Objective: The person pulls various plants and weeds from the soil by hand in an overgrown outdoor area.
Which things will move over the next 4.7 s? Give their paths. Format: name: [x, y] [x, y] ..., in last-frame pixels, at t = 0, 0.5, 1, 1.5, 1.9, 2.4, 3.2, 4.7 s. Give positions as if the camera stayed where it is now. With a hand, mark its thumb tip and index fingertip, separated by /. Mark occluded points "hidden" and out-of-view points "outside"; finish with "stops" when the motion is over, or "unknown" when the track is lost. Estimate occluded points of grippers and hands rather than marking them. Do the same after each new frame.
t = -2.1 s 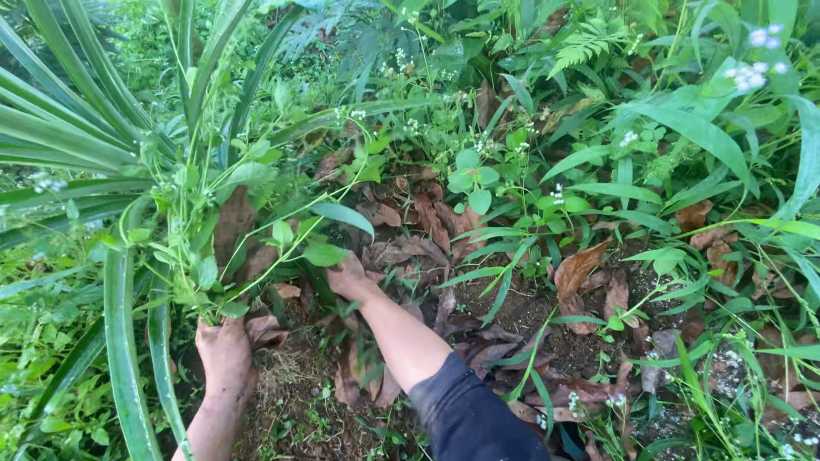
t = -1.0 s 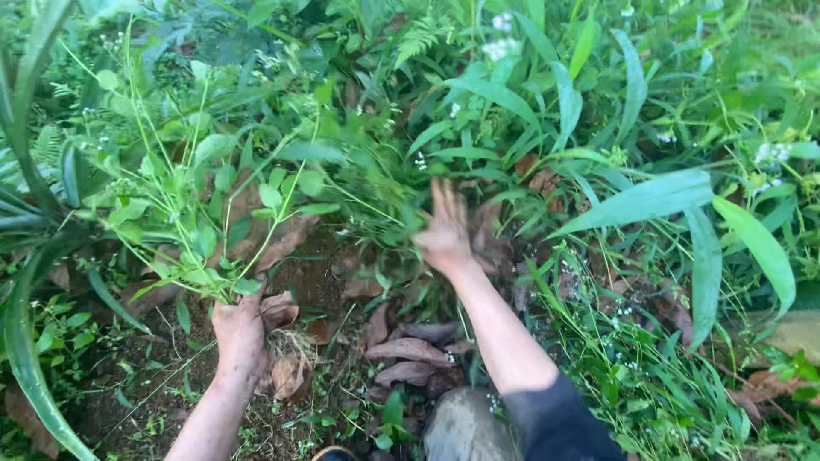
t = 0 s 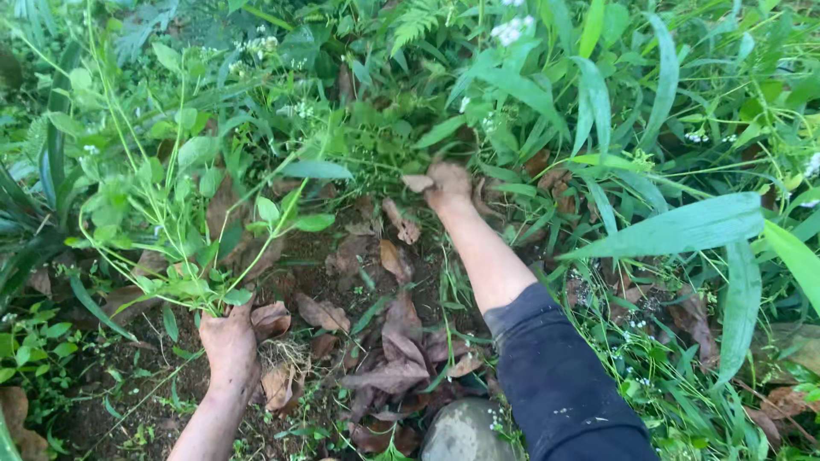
leafy long-stemmed weeds with roots: [195, 246] [228, 247] [228, 260] [234, 263] [243, 260] [259, 243] [267, 233] [268, 244]
bunch of mixed grass and weeds: [384, 154] [356, 286] [450, 195] [448, 218] [481, 219] [458, 183] [426, 255] [504, 155]
left hand: [249, 294]/[243, 284] [275, 299]/[269, 288] [277, 309]/[270, 298] [281, 319]/[275, 306] [291, 311]/[289, 302] [302, 293]/[295, 285] [310, 289]/[305, 279] [307, 294]/[303, 287]
right hand: [434, 178]/[440, 165] [397, 307]/[395, 297] [484, 211]/[478, 206] [495, 240]/[490, 227] [501, 246]/[505, 248] [500, 213]/[489, 192] [493, 256]/[493, 226] [515, 180]/[527, 155]

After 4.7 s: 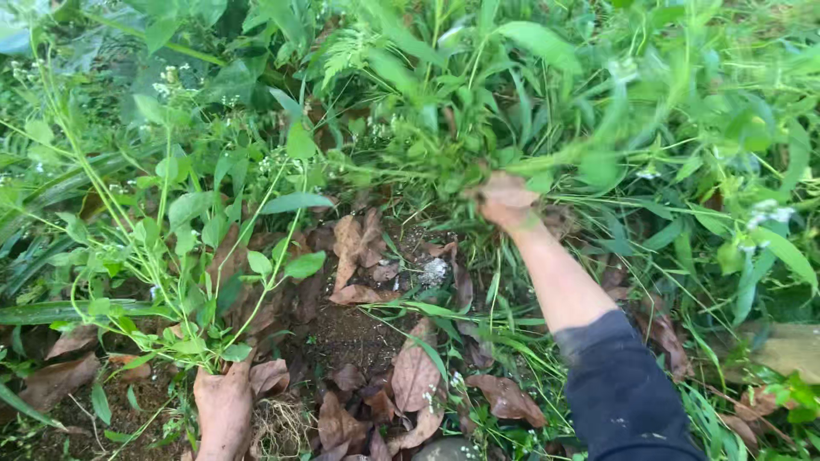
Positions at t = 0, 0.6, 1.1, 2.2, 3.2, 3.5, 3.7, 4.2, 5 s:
leafy long-stemmed weeds with roots: [199, 297] [199, 294] [234, 274] [234, 313] [647, 457] [634, 444] [624, 456] [587, 435] hidden
bunch of mixed grass and weeds: [455, 173] [488, 151] [423, 267] [394, 217] outside outside outside outside hidden
left hand: [248, 348]/[245, 339] [246, 350]/[241, 343] [284, 327]/[298, 331] [296, 377]/[286, 354] outside outside [370, 435]/[367, 411] [377, 430]/[379, 414] [306, 251]/[246, 212]
right hand: [467, 198]/[478, 171] [507, 178]/[509, 174] [514, 254]/[499, 253] [372, 251]/[366, 239] outside outside outside outside [453, 271]/[478, 243]

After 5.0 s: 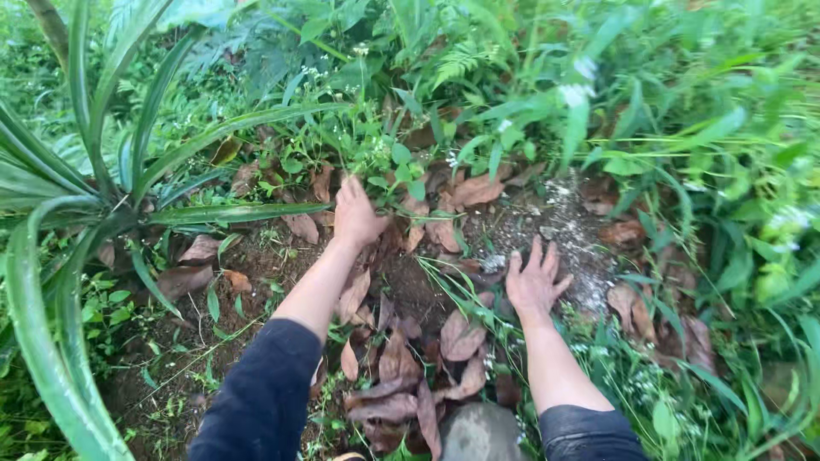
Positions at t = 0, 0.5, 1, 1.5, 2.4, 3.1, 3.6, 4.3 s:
small tuft of weeds with a dead leaf: [382, 166] [388, 159] [456, 199] [393, 140] [335, 134] [305, 127] [455, 144] [332, 173]
left hand: [390, 214]/[351, 173] [398, 189]/[354, 168] [443, 219]/[435, 222] [396, 168]/[389, 156] [324, 174]/[297, 168] [314, 160]/[306, 156] [432, 169]/[429, 174] [350, 200]/[358, 196]
right hand: [512, 257]/[538, 237] [517, 241]/[539, 226] [515, 239]/[537, 225] [517, 237]/[540, 228] [518, 244]/[541, 238] [519, 237]/[542, 235] [520, 238]/[543, 233] [503, 204]/[519, 191]

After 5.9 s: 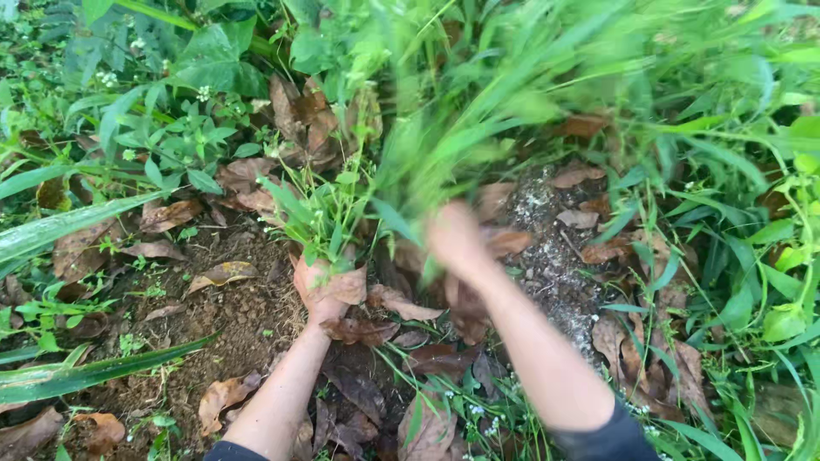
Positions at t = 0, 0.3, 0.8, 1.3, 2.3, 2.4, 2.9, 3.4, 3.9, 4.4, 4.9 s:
small tuft of weeds with a dead leaf: [323, 228] [318, 221] [315, 227] [327, 216] [335, 198] [335, 200] [338, 213] [327, 214] [330, 216] [327, 225] [330, 229]
large bunch of tall grass and ferns: [455, 128] [453, 66] [387, 108] [442, 37] [414, 26] [392, 25] outside outside [417, 44] [514, 2] [501, 8]
left hand: [342, 257]/[332, 245] [343, 256]/[328, 246] [346, 252]/[327, 247] [323, 241]/[332, 226] [358, 232]/[341, 224] [366, 236]/[347, 225] [347, 239]/[339, 237] [321, 247]/[330, 237] [327, 249]/[327, 242] [323, 256]/[329, 244] [321, 259]/[323, 250]
right hand: [443, 214]/[451, 214] [439, 143]/[479, 109] [418, 200]/[422, 196] [487, 102]/[512, 73] [476, 115]/[489, 76] [460, 97]/[468, 79] [438, 94]/[438, 81] [409, 105]/[417, 87] [461, 185]/[470, 154] [531, 93]/[560, 79] [524, 92]/[528, 85]

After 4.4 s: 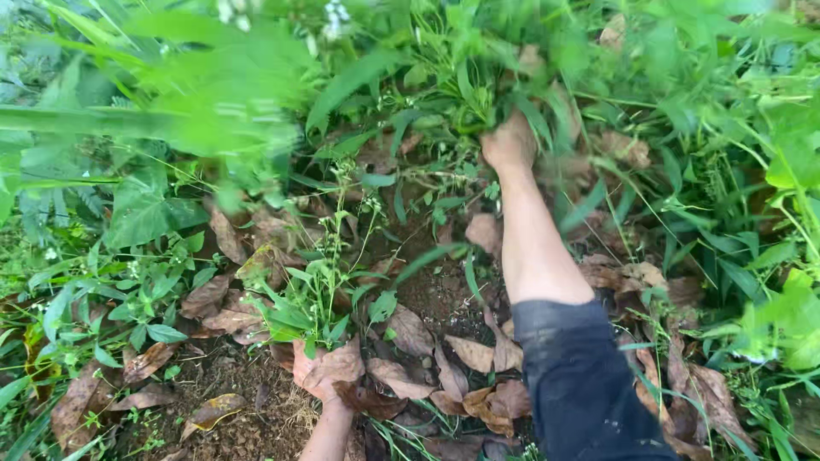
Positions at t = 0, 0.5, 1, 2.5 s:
large bunch of tall grass and ferns: [429, 70] [423, 68] [387, 166] [566, 110]
left hand: [316, 341]/[320, 325] [315, 345]/[316, 332] [322, 338]/[320, 331] [340, 327]/[320, 325]
right hand: [485, 128]/[512, 105] [479, 121]/[482, 112] [462, 220]/[458, 209] [588, 176]/[592, 140]

